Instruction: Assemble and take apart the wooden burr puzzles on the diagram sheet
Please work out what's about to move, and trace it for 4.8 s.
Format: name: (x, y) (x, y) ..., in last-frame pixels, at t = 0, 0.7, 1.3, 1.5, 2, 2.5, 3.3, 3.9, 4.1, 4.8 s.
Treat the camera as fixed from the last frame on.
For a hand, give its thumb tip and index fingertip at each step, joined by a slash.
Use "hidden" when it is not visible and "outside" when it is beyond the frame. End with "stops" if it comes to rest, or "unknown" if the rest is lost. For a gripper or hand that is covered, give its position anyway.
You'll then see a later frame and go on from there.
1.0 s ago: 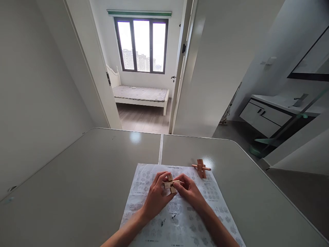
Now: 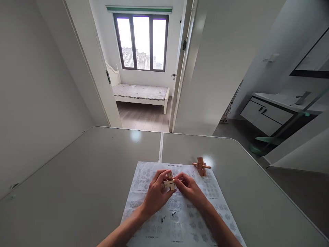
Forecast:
small light wooden burr puzzle: (170, 182) (170, 181) (171, 180) (172, 179) (172, 179) (172, 177) (155, 171) (158, 170) (159, 171) (164, 175)
small light wooden puzzle piece: hidden hidden hidden hidden hidden (176, 182) (159, 188) (167, 185) (176, 175) (171, 181)
left hand: (174, 188)/(173, 173) (176, 187)/(171, 169) (173, 183)/(172, 181) (173, 183)/(171, 180) (172, 183)/(171, 181) (173, 180)/(172, 177) (155, 166)/(158, 170) (158, 167)/(160, 168) (157, 167)/(159, 166) (163, 171)/(164, 168)
right hand: (175, 179)/(174, 183) (176, 179)/(175, 183) (175, 181)/(177, 185) (176, 183)/(177, 185) (176, 184)/(178, 185) (172, 183)/(175, 185) (169, 193)/(161, 183) (170, 185)/(168, 186) (180, 175)/(173, 177) (174, 181)/(174, 194)

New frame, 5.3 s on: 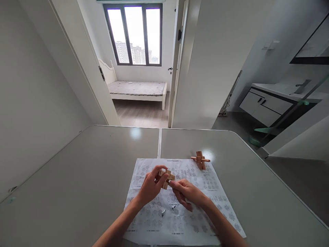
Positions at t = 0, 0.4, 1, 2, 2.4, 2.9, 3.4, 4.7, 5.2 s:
small light wooden burr puzzle: (166, 178) (167, 179) (168, 181) (166, 171) (168, 176) (169, 178) (170, 178) (188, 160) (188, 160)
left hand: (166, 174)/(169, 170) (167, 177)/(170, 173) (170, 193)/(171, 172) (168, 180)/(168, 166) (169, 181)/(170, 171) (171, 190)/(168, 166) (172, 188)/(168, 166) (165, 177)/(169, 175) (163, 179)/(168, 181)
right hand: (170, 181)/(183, 200) (172, 178)/(183, 199) (173, 177)/(180, 197) (172, 176)/(172, 172) (172, 180)/(174, 186) (173, 178)/(181, 187) (175, 174)/(182, 186) (180, 166)/(183, 171) (180, 166)/(182, 171)

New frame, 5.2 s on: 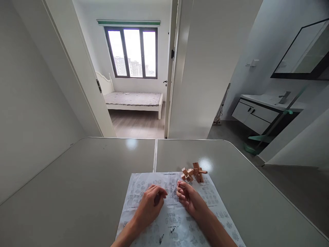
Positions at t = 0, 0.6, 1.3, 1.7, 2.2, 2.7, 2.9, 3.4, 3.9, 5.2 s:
left hand: (161, 197)/(167, 199) (148, 185)/(151, 187) (141, 175)/(143, 178) (141, 174)/(143, 176) (141, 174)/(143, 176) (142, 174)/(143, 176) (141, 173)/(143, 176) (140, 172)/(141, 175) (135, 169)/(136, 171) (136, 170)/(137, 172)
right hand: (179, 181)/(181, 187) (178, 181)/(180, 187) (178, 180)/(180, 186) (178, 180)/(181, 186) (178, 180)/(180, 186) (178, 180)/(181, 187) (179, 179)/(183, 188) (189, 172)/(190, 184) (197, 170)/(194, 178) (196, 171)/(193, 174)

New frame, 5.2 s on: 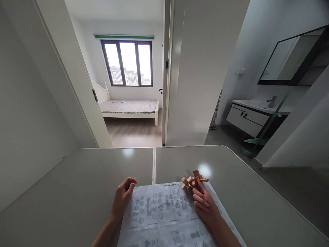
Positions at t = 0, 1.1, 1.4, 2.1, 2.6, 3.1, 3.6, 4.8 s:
brown notched wooden puzzle slat: (197, 176) (173, 187) (165, 190) (163, 193) (159, 187) (164, 191) (165, 189) (161, 198)
brown slotted wooden puzzle slat: hidden hidden (163, 191) (162, 198) (159, 194) (165, 198) (165, 196) (165, 184)
left hand: (135, 183)/(136, 185) (159, 193)/(164, 181) unknown

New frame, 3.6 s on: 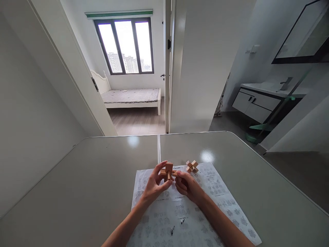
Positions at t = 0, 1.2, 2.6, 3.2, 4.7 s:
brown notched wooden puzzle slat: (169, 169) (165, 177) (145, 173) hidden (143, 177)
brown slotted wooden puzzle slat: (169, 176) (169, 166) (167, 169) (166, 171) (164, 177)
left hand: (172, 181)/(168, 163) (166, 173)/(170, 172) (153, 168)/(152, 171) (153, 168)/(153, 166) (169, 190)/(161, 164)
right hand: (177, 171)/(184, 185) (177, 169)/(180, 182) (175, 169)/(177, 179) (174, 171)/(176, 181) (176, 173)/(181, 184)

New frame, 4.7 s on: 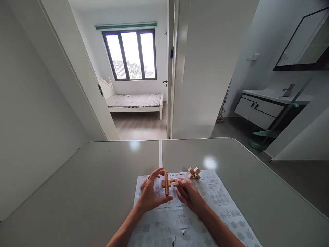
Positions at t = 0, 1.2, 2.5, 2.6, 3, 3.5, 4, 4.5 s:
brown slotted wooden puzzle slat: (167, 183) (166, 184) (168, 185) (168, 185) (167, 185) (166, 185) (166, 183) (167, 192)
left hand: (171, 198)/(164, 170) (172, 197)/(163, 171) (174, 201)/(166, 171) (173, 201)/(166, 171) (174, 200)/(166, 171) (171, 198)/(166, 171) (170, 195)/(166, 171) (169, 202)/(173, 184)
right hand: (178, 179)/(184, 192) (179, 179)/(186, 189) (181, 179)/(189, 190) (181, 179)/(188, 190) (181, 179)/(188, 189) (181, 178)/(189, 189) (185, 175)/(193, 187) (184, 176)/(192, 187)

